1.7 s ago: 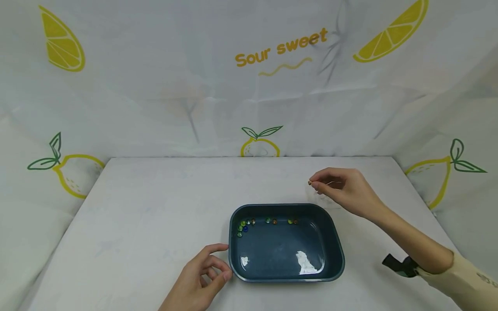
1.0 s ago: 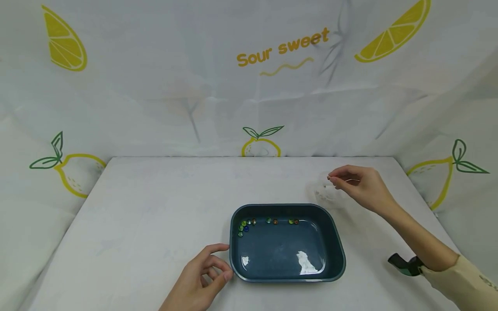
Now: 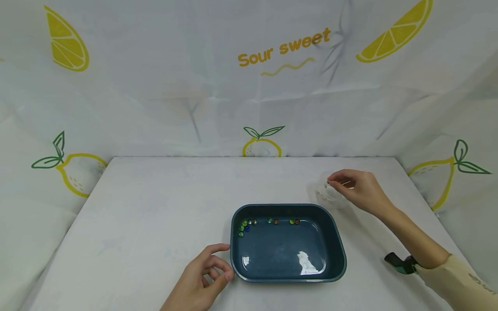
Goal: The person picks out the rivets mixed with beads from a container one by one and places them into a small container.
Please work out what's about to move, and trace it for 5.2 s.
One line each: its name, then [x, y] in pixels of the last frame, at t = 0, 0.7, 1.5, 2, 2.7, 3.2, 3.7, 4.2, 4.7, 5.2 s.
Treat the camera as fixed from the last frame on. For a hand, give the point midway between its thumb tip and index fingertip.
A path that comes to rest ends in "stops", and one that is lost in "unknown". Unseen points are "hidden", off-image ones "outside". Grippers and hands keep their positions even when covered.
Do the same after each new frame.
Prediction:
small metal rivet: [328, 182] [328, 183] hidden hidden hidden [337, 195] stops
right hand: [337, 185] [336, 184] [328, 182] [315, 185] [285, 198] [266, 209] [259, 219] [257, 228] stops

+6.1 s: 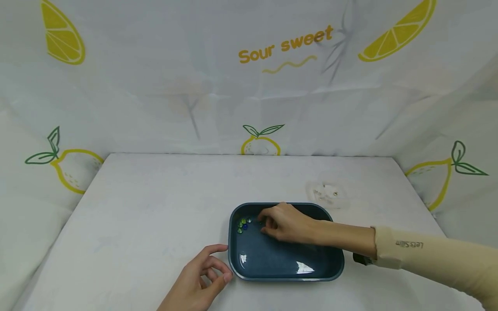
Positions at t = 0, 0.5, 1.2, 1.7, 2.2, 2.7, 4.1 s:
right hand: [265, 227] [263, 229] [266, 230] [268, 236] [267, 236] [269, 231] [304, 201]

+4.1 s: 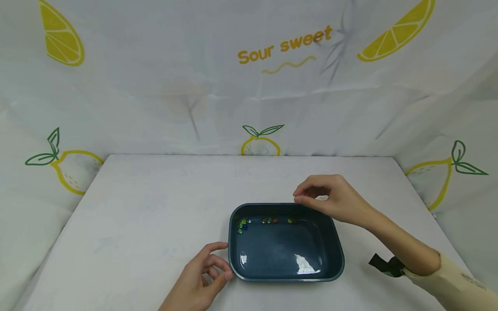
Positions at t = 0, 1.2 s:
right hand: [304, 201] [342, 185]

